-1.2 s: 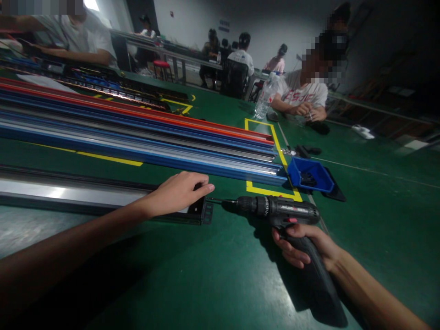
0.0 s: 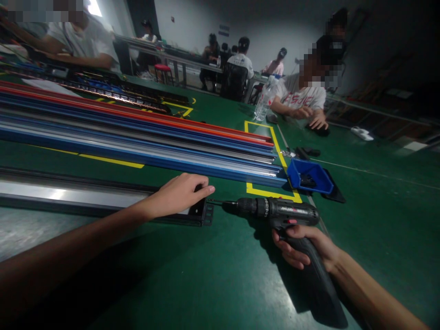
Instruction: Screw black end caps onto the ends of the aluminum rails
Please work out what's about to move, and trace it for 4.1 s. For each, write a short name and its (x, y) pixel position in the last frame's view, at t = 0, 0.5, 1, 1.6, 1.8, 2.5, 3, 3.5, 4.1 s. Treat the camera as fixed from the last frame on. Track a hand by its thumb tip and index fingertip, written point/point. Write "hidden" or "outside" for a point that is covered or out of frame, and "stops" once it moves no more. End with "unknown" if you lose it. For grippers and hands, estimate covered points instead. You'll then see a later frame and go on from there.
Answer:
left hand: (214, 189)/(199, 197) (215, 189)/(198, 197) (215, 189)/(198, 198) (215, 188)/(199, 197) (215, 189)/(199, 198) (198, 185)/(190, 194) stops
right hand: (288, 231)/(278, 239) (289, 233)/(281, 242) (288, 233)/(280, 241) (288, 233)/(279, 240) (289, 233)/(277, 239) (291, 227)/(273, 230) (289, 226)/(275, 233) (290, 227)/(277, 233) (288, 225)/(280, 234)

